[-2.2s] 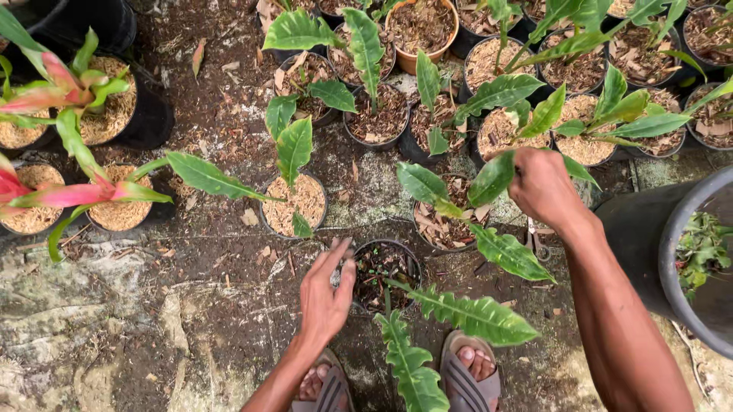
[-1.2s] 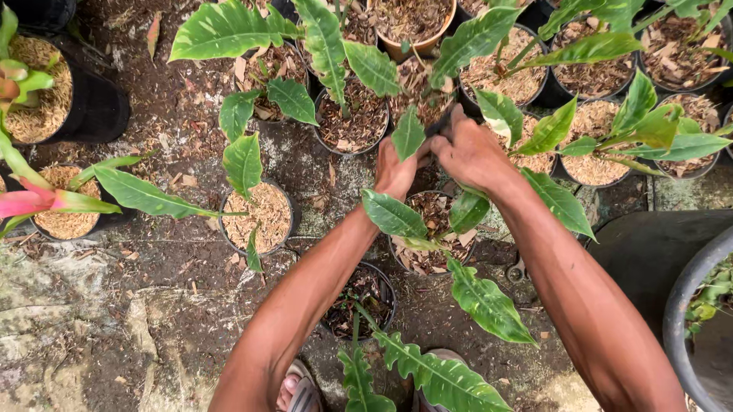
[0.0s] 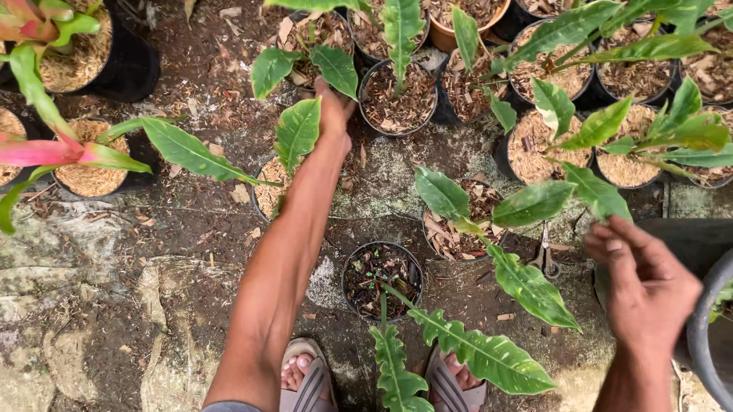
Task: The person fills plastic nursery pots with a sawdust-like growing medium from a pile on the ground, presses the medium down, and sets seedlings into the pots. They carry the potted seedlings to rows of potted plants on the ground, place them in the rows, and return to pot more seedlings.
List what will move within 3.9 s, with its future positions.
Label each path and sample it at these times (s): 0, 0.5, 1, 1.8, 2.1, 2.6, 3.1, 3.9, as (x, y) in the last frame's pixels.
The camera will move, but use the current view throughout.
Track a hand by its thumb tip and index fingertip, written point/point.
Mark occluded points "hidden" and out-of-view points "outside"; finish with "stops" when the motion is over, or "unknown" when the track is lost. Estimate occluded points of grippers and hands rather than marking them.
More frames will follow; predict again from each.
black pot with dark soil and two long serrated leaves: (381, 282) (381, 282) (381, 282) (381, 282) (379, 276) (433, 254) (443, 259) (445, 256)
black pot with pale sawdust and a three-leaf seedling: (273, 189) (273, 189) (273, 189) (273, 189) (273, 189) (292, 180) (385, 164) (336, 157)
black pot with bark mulch and a broad-leaved plant: (464, 220) (464, 220) (461, 164) stops
left hand: (321, 79)/(333, 79) (407, 185)/(406, 168) (422, 157)/(418, 134) (381, 167)/(369, 147) (336, 230)/(340, 212) (280, 191)/(290, 187) (364, 170)/(370, 172) (326, 178)/(330, 166)
right hand: (610, 241)/(606, 220) (484, 244)/(475, 241) (491, 169)/(481, 174) (448, 250)/(445, 230) (411, 284)/(424, 256) (465, 259)/(461, 250) (477, 267)/(471, 261) (475, 268)/(472, 269)

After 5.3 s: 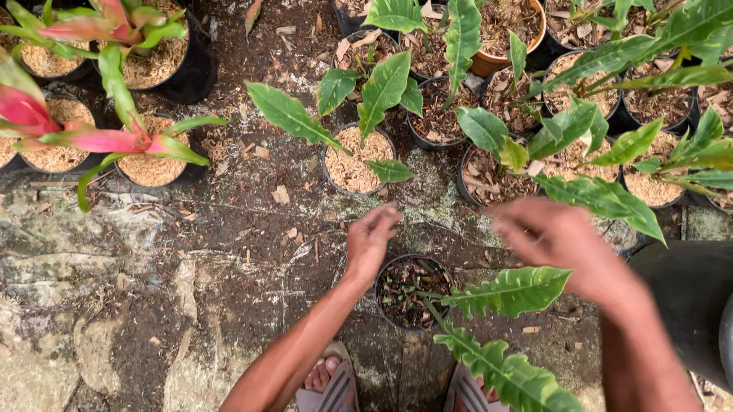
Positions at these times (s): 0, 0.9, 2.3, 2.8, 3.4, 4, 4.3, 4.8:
black pot with dark soil and two long serrated leaves: (413, 292) (413, 292) (413, 292) (413, 292) (427, 280) (454, 282) (482, 265) (482, 269)
black pot with pale sawdust and a three-leaf seedling: (359, 159) (359, 159) (359, 159) (360, 157) (370, 159) (425, 175) stops
left hand: (392, 210)/(397, 204) (440, 153)/(410, 141) (429, 159)/(413, 155) (348, 176)/(338, 172) (359, 181)/(362, 175) (411, 196)/(388, 184) (439, 254)/(433, 236) (441, 252)/(439, 240)
right hand: (495, 233)/(485, 209) (461, 9)/(468, 9) (619, 255)/(631, 252) (446, 290)/(443, 277) (458, 282)/(447, 270) (488, 283)/(479, 290) (506, 251)/(500, 238) (509, 281)/(504, 273)

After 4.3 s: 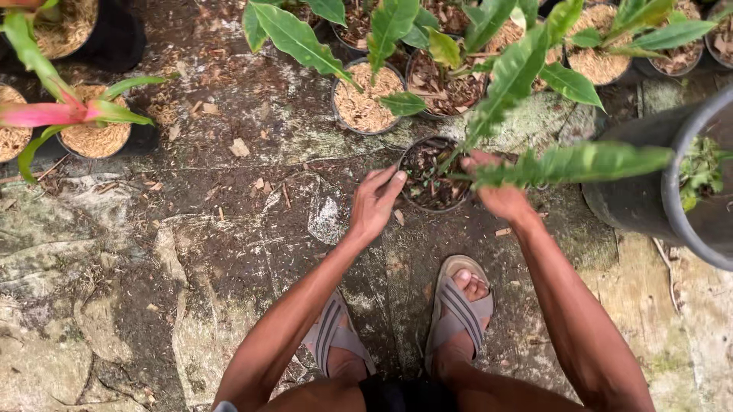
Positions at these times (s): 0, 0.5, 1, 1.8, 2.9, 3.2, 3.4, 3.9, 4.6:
black pot with dark soil and two long serrated leaves: (435, 174) (437, 179) (448, 199) (498, 190) (512, 191) (585, 156) outside hidden hidden
black pot with bark mulch and one serrated leaf: (361, 25) (361, 25) (361, 25) (361, 25) outside outside outside hidden hidden
left hand: (401, 179)/(395, 164) (402, 176)/(401, 167) (405, 199)/(401, 169) (311, 105)/(316, 97) outside outside outside/(407, 15) unknown
right hand: (463, 162)/(459, 153) (472, 192)/(471, 188) (485, 186)/(495, 207) (540, 192)/(513, 179) (551, 195)/(521, 184) (612, 176)/(571, 155) (722, 190)/(657, 199) unknown

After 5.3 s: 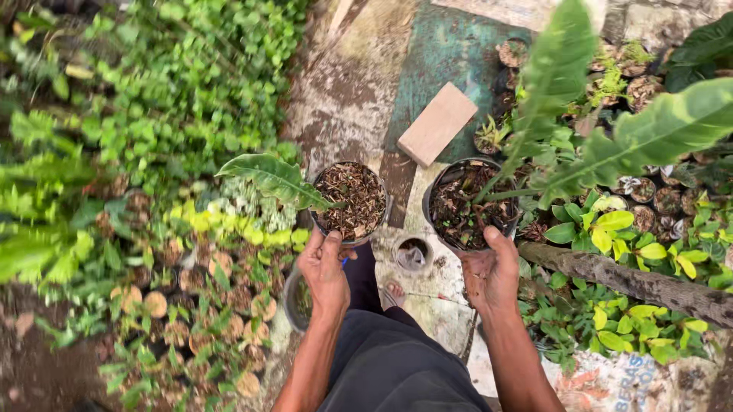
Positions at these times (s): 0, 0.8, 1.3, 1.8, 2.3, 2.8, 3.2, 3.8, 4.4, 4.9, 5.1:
black pot with dark soil and two long serrated leaves: (473, 206) outside outside outside outside outside outside outside outside outside outside
black pot with bark mulch and one serrated leaf: (348, 201) outside outside outside outside outside outside outside outside outside outside
left hand: (334, 236)/(337, 220) outside outside outside outside outside outside outside outside outside outside
right hand: (491, 234)/(481, 214) outside outside outside outside outside outside outside outside outside outside

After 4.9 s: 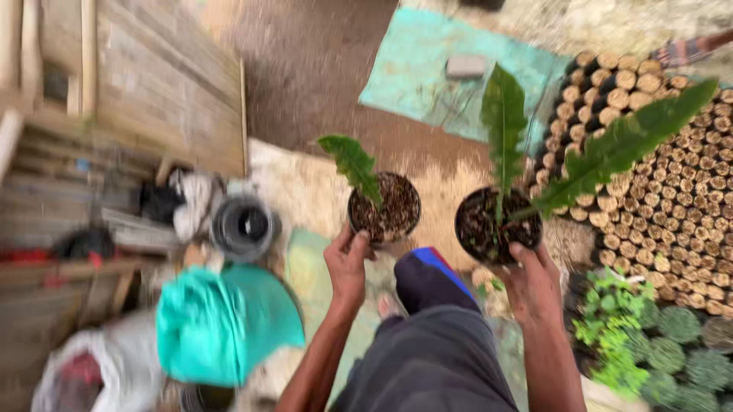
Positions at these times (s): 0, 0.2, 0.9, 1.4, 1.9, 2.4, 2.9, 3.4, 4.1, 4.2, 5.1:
black pot with dark soil and two long serrated leaves: (498, 225) (475, 171) (438, 141) (396, 175) (428, 178) (428, 181) (431, 184) stops
black pot with bark mulch and one serrated leaf: (384, 207) (379, 142) (419, 76) (423, 136) (457, 152) (463, 155) stops
left hand: (366, 233)/(369, 222) (357, 160)/(362, 148) (398, 68)/(408, 72) (412, 128)/(416, 134) (454, 146)/(463, 148) (440, 163)/(446, 164) (429, 174)/(436, 174) stops
right hand: (516, 247)/(519, 225) (486, 197)/(487, 184) (428, 152)/(437, 156) (396, 178)/(400, 179) (431, 181)/(430, 181) (426, 188)/(434, 196) (428, 194)/(437, 199) (420, 187)/(436, 196) (418, 189)/(434, 197) (417, 190)/(430, 200) (429, 204)/(435, 206)

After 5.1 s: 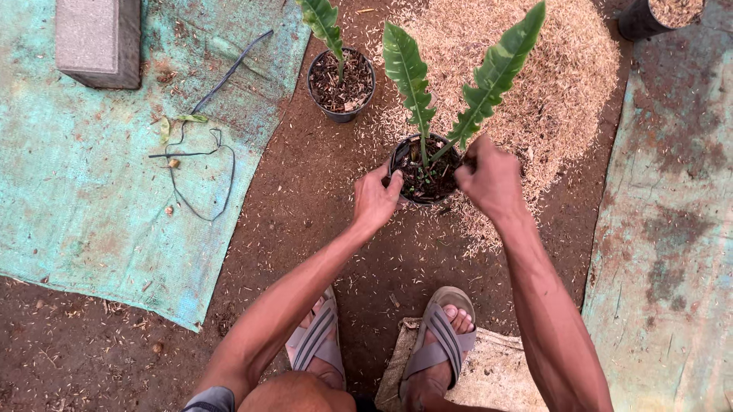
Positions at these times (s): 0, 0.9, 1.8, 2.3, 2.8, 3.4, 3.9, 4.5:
left hand: (402, 166)/(392, 146) (411, 151)/(402, 117) (401, 155)/(398, 127) (400, 155)/(397, 128) (401, 154)/(399, 129) (395, 140)/(384, 123) (402, 143)/(402, 119) (409, 167)/(409, 148)
right hand: (470, 169)/(472, 156) (451, 166)/(451, 137) (451, 180)/(436, 147) (452, 181)/(450, 157) (459, 173)/(454, 148) (497, 157)/(501, 149) (445, 197)/(461, 171) (418, 190)/(459, 160)

